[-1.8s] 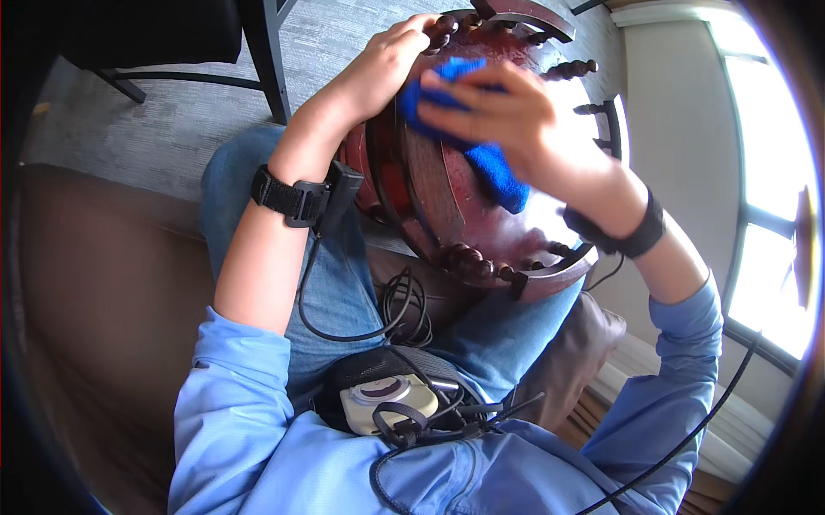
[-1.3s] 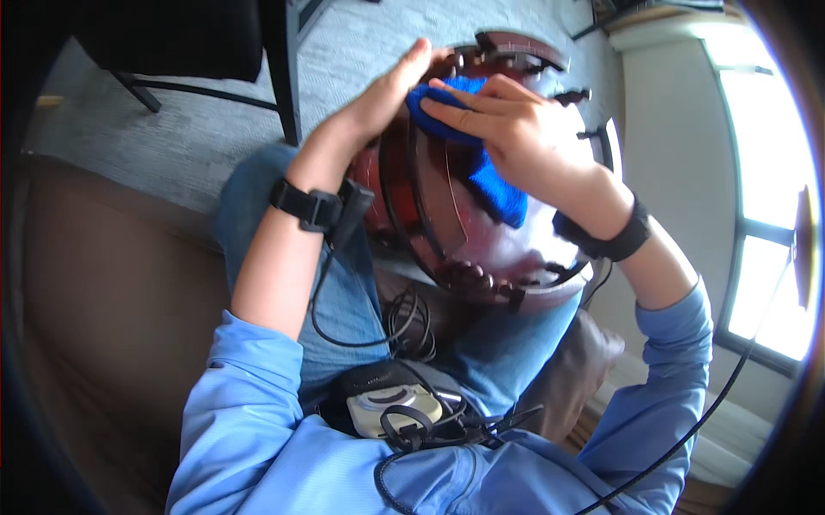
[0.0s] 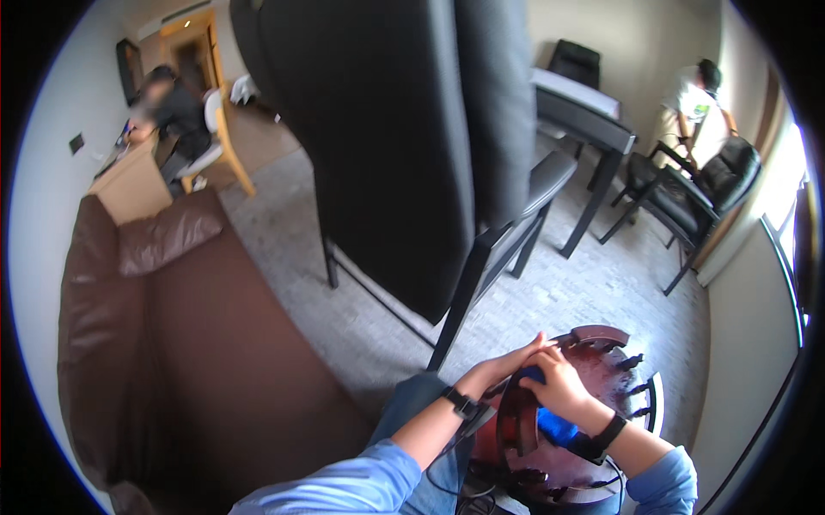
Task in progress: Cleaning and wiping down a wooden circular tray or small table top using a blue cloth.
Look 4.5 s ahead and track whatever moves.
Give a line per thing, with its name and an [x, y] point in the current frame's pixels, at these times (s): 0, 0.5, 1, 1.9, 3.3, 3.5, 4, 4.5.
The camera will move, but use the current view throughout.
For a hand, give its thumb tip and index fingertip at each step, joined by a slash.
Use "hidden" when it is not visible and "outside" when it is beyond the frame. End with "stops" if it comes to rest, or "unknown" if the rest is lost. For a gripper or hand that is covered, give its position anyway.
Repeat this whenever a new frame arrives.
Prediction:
blue microfiber cloth: [552, 415] [544, 415] [549, 421] [543, 423] [577, 426] [594, 422] [584, 426] [607, 403]
left hand: [544, 335]/[557, 347] [539, 339]/[550, 347] [543, 369]/[547, 341] [556, 365]/[560, 338] [539, 358]/[552, 340] stops
right hand: [522, 382]/[527, 365] [524, 390]/[528, 364] [518, 443]/[532, 401] [515, 453]/[536, 394] [596, 412]/[586, 400] [612, 379]/[620, 350] [593, 383]/[599, 364] [633, 357]/[632, 328]

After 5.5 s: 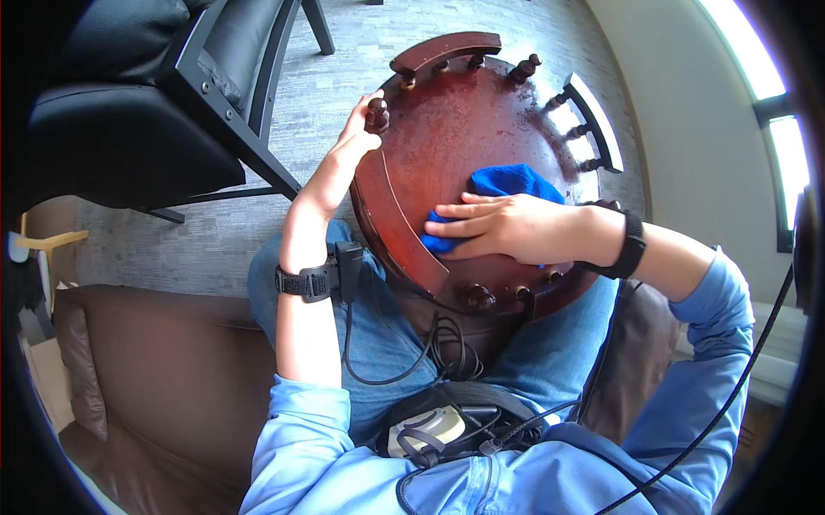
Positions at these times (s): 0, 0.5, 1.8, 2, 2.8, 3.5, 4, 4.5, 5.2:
blue microfiber cloth: [500, 196] [529, 171] [512, 178] [480, 153] [429, 161] [484, 183] [475, 200] [490, 165] [502, 179]
left hand: [373, 137]/[380, 94] [369, 122]/[373, 103] [387, 137]/[375, 104] [382, 131]/[370, 101] [351, 134]/[350, 105] unknown
right hand: [488, 249]/[443, 248] [505, 106]/[471, 80] [473, 248]/[440, 243] [444, 198]/[418, 181] [415, 220]/[388, 204] [445, 234]/[406, 223] [478, 218]/[442, 206] [419, 279]/[376, 257] [511, 223]/[477, 206]

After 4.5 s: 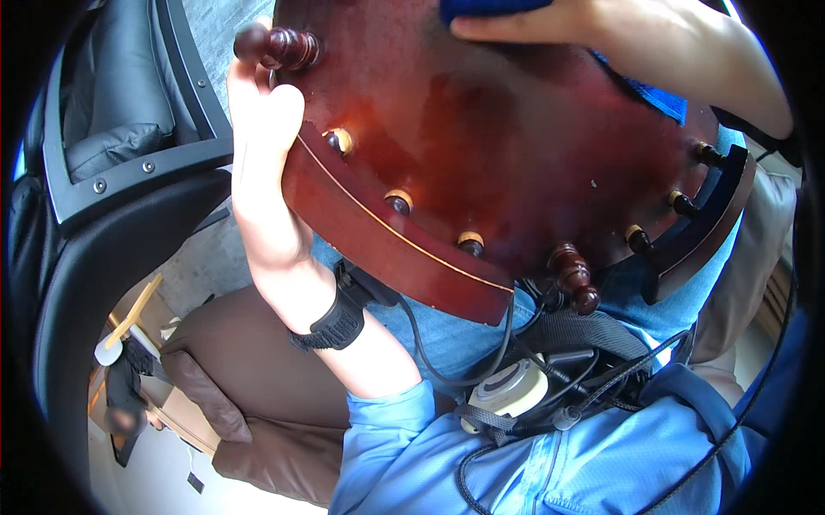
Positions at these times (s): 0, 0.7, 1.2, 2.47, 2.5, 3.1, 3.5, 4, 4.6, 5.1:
blue microfiber cloth: [548, 23] [574, 39] [638, 20] [669, 36] [665, 31] [638, 29] [627, 34] [619, 34] [543, 1] [560, 22]
left hand: [258, 84]/[267, 28] [282, 60]/[290, 0] [325, 86]/[291, 24] [307, 70]/[301, 15] [306, 70]/[301, 16] [313, 80]/[292, 24] [324, 83]/[292, 20] [329, 81]/[293, 25] [338, 81]/[296, 27] [344, 64]/[298, 10]
right hand: [472, 274]/[399, 245] [610, 117]/[545, 93] outside outside outside outside outside outside [484, 36]/[399, 37] outside

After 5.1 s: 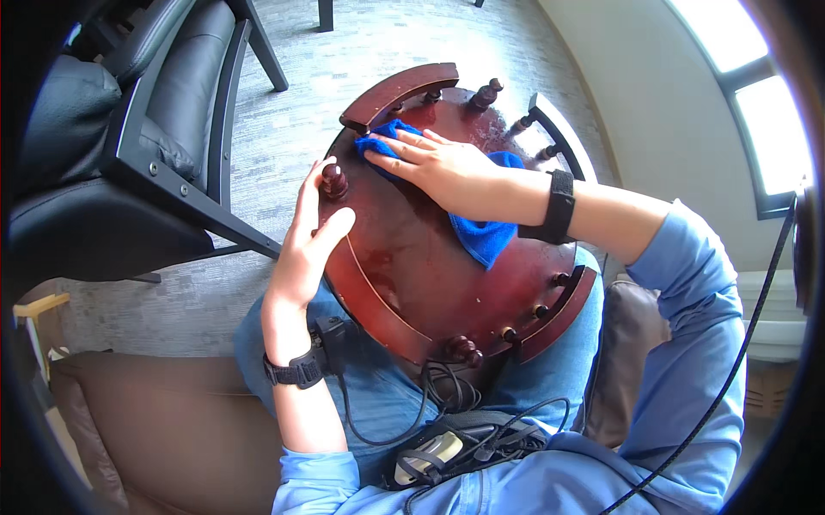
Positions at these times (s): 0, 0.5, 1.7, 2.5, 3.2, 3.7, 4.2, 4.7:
blue microfiber cloth: [464, 209] [455, 145] [495, 164] [489, 175] [436, 208] [415, 214] [454, 228] [477, 235]
left hand: [349, 210]/[329, 160] [350, 211]/[331, 163] [346, 206]/[329, 159] [346, 201]/[331, 158] [346, 204]/[331, 160] [345, 208]/[328, 162] [337, 208]/[313, 155] [341, 188]/[343, 135]
right hand: [414, 176]/[371, 152] [452, 123]/[395, 84] [475, 137]/[456, 94] [495, 181]/[450, 142] [451, 247]/[388, 254] [432, 261]/[374, 271] [478, 298]/[436, 300] [539, 220]/[449, 229]

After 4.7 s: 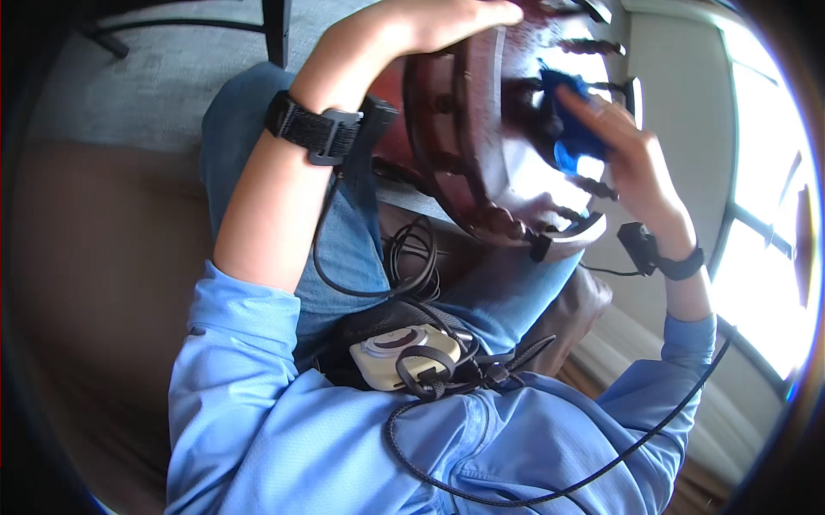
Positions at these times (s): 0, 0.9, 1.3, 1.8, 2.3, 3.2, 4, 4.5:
blue microfiber cloth: [571, 122] [572, 162] [480, 194] [389, 101] [380, 117] [385, 148] [397, 164] [391, 173]
left hand: [522, 6]/outside [438, 44]/[445, 24] [447, 149]/[445, 96] [384, 119]/[408, 78] [366, 124]/[381, 94] [363, 168]/[389, 124] [389, 186]/[391, 145] [384, 196]/[388, 147]
right hand: [615, 147]/[567, 99] [591, 162]/[583, 151] [535, 262]/[553, 202] [509, 156]/[505, 131] [515, 176]/[513, 162] [500, 207]/[520, 184] [502, 214]/[523, 191] [503, 215]/[524, 192]

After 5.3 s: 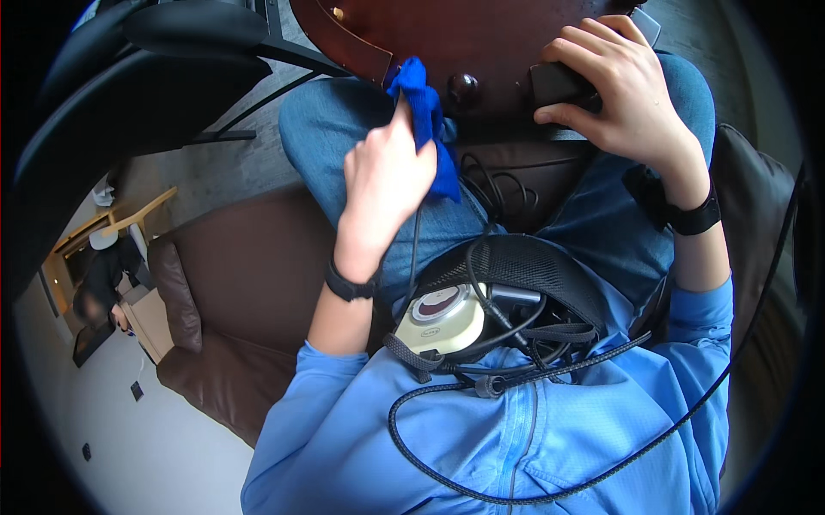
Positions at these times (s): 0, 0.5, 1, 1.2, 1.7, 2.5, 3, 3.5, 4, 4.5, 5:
blue microfiber cloth: [427, 122] [430, 121] [422, 137] [428, 117] [439, 150] [426, 147] [426, 120] [440, 110] [447, 138] [452, 126] [447, 96]
left hand: [421, 142]/[403, 91] [426, 142]/[408, 99] [423, 155]/[401, 103] [426, 138]/[404, 90] [434, 170]/[412, 121] [427, 158]/[407, 109] [421, 117]/[406, 79] [442, 137]/[427, 116] [449, 168]/[428, 124] [452, 162]/[430, 95] [447, 130]/[428, 63]
right hand: [549, 112]/[555, 59] [550, 111]/[562, 65] [546, 112]/[559, 66] [548, 112]/[562, 66] [548, 123]/[564, 72] [545, 119]/[559, 71] [550, 124]/[568, 76] [544, 116]/[558, 65] [544, 118]/[558, 73] [546, 121]/[561, 72] [547, 119]/[565, 68]

